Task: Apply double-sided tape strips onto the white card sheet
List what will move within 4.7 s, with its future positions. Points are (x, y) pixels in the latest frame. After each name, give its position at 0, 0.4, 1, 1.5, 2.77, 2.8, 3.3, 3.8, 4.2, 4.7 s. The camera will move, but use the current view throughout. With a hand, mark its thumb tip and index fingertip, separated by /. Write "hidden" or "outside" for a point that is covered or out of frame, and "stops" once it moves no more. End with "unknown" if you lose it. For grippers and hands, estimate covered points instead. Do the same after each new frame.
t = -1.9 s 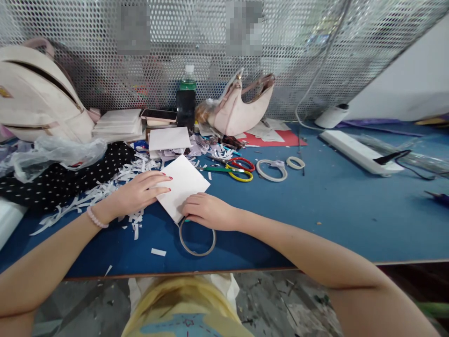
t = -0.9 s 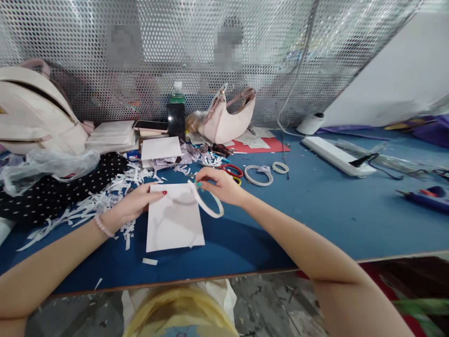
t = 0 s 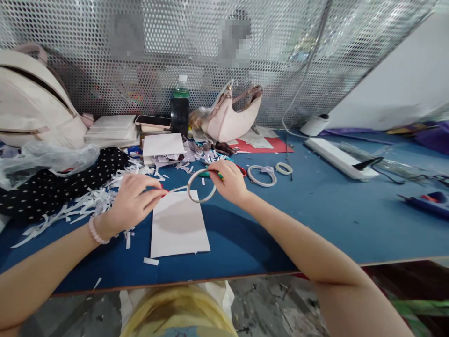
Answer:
thin, nearly empty tape roll: (201, 186) (202, 191) (186, 229) hidden hidden hidden (107, 142) (104, 134) (109, 141) (111, 141)
left hand: (161, 193)/(165, 195) (161, 198)/(169, 188) (184, 220)/(191, 204) (184, 230)/(189, 209) (122, 168)/(127, 170) (122, 167)/(126, 169) (96, 142)/(97, 144) (95, 144)/(91, 149) (99, 148)/(99, 152) (100, 149)/(101, 154)
right hand: (209, 169)/(206, 173) (212, 179)/(204, 179) (189, 222)/(191, 232) (182, 235)/(183, 244) (182, 214)/(176, 213) (182, 215)/(176, 213) (180, 214)/(175, 213) (167, 186)/(160, 182) (126, 133)/(124, 137) (129, 140)/(123, 142)

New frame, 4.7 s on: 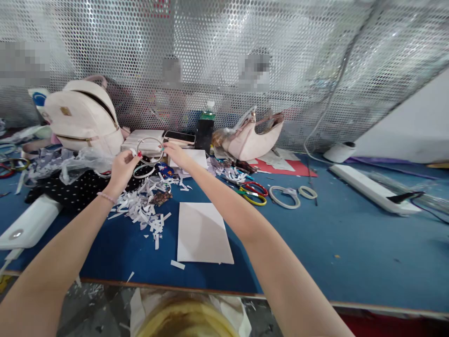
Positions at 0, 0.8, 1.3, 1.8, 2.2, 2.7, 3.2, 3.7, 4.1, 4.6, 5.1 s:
thin, nearly empty tape roll: (149, 150) (151, 158) (155, 158) (153, 162) hidden hidden hidden hidden hidden hidden hidden
white double-sided tape roll: (144, 170) (153, 167) (160, 169) (159, 174) (161, 174) (164, 172) (166, 170) (168, 169) (168, 168) (173, 162) (169, 167)
left hand: (141, 155)/(140, 160) (144, 161)/(149, 156) (148, 163)/(149, 159) (148, 166)/(144, 171) (142, 164)/(146, 164) (152, 172)/(153, 174) (144, 166)/(150, 164) (157, 174)/(158, 177) (150, 170)/(151, 175) (159, 170)/(166, 167) (158, 167)/(159, 152)
right hand: (164, 150)/(158, 151) (159, 158)/(160, 163) (163, 157)/(163, 162) (157, 166)/(161, 172) (163, 165)/(164, 171) (165, 162)/(166, 168) (167, 160)/(171, 166) (167, 156)/(172, 165) (170, 156)/(173, 164) (172, 152)/(174, 163) (167, 157)/(171, 167)

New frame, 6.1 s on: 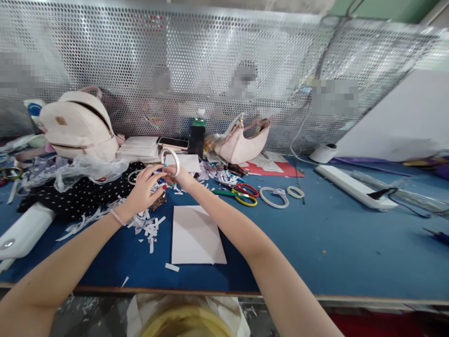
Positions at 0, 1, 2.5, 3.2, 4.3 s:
white double-sided tape roll: (170, 162) (163, 176) (143, 176) stops
left hand: (163, 186)/(168, 176) (163, 186)/(170, 191) (159, 183)/(162, 194) (161, 184)/(162, 198) (162, 184)/(163, 194)
right hand: (159, 165)/(165, 175) (164, 165)/(161, 165) (151, 179)/(150, 180) (154, 179)/(150, 182) (157, 178)/(158, 180)

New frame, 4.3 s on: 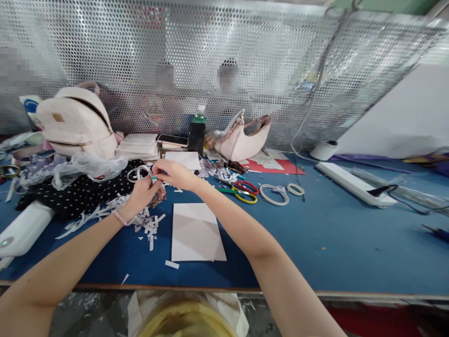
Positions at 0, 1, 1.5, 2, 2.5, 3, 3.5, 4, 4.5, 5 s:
white double-sided tape roll: (145, 175) (150, 174) (142, 166) (144, 168) (139, 169) (146, 172) (159, 172) (184, 183) (206, 198) (227, 203)
left hand: (161, 181)/(162, 192) (165, 179)/(163, 184) (154, 172)/(159, 164) (158, 176)/(162, 171) (156, 175)/(157, 181) (162, 180)/(162, 182) (170, 190)/(166, 186) (172, 190)/(175, 183) (180, 201)/(184, 198) (188, 209)/(188, 207)
right hand: (156, 176)/(157, 177) (158, 170)/(160, 173) (156, 167)/(145, 145) (153, 173)/(146, 163) (159, 173)/(150, 164) (158, 173)/(148, 164) (150, 176)/(147, 181) (178, 183)/(186, 194) (199, 205)/(190, 199) (222, 210)/(212, 201)

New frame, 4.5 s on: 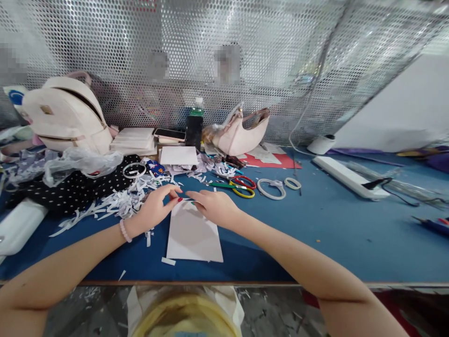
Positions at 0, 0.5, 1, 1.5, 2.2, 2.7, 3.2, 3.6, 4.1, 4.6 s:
white card sheet: (194, 231) (194, 231) (204, 232) (201, 235) (210, 234) stops
white double-sided tape roll: (203, 194) (225, 198) stops
left hand: (177, 197)/(181, 194) (185, 205)/(185, 203) (186, 211)/(187, 207) (197, 198)/(195, 194) (199, 200)/(198, 195) (193, 198)/(191, 193) (185, 191)/(186, 188) (181, 199)/(179, 194) (186, 239)/(184, 242) (191, 235)/(189, 243)
right hand: (196, 201)/(187, 194) (219, 205)/(209, 196) (216, 209)/(208, 196) (206, 257)/(194, 222) (215, 307)/(182, 296) (198, 200)/(195, 199) (195, 196)/(191, 198) (195, 199)/(192, 201) (197, 204)/(196, 208) (193, 204)/(193, 210)

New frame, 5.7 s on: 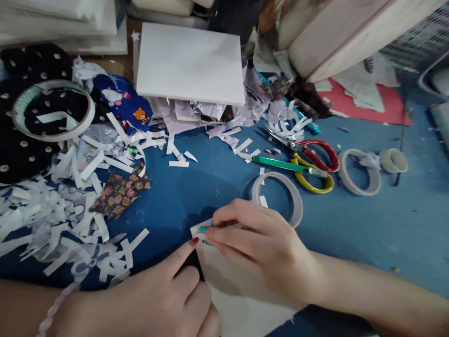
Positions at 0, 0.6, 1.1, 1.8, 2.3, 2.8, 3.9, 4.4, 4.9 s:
white double-sided tape roll: (276, 200) (276, 200) hidden hidden hidden hidden (304, 228) (302, 228) (299, 228)
left hand: (202, 306)/(200, 308) (198, 300)/(194, 302) (196, 303)/(197, 299) (185, 265)/(208, 243) (192, 286)/(204, 244) (178, 263)/(202, 248) (162, 254)/(194, 254) (167, 259)/(197, 256) (164, 255)/(195, 254)
right hand: (216, 230)/(207, 239) (253, 240)/(227, 233) (258, 209)/(253, 212) (249, 210)/(257, 220) (268, 204)/(263, 215) (278, 222)/(270, 229) (254, 200)/(255, 212) (249, 200)/(251, 211) (248, 199)/(249, 210)

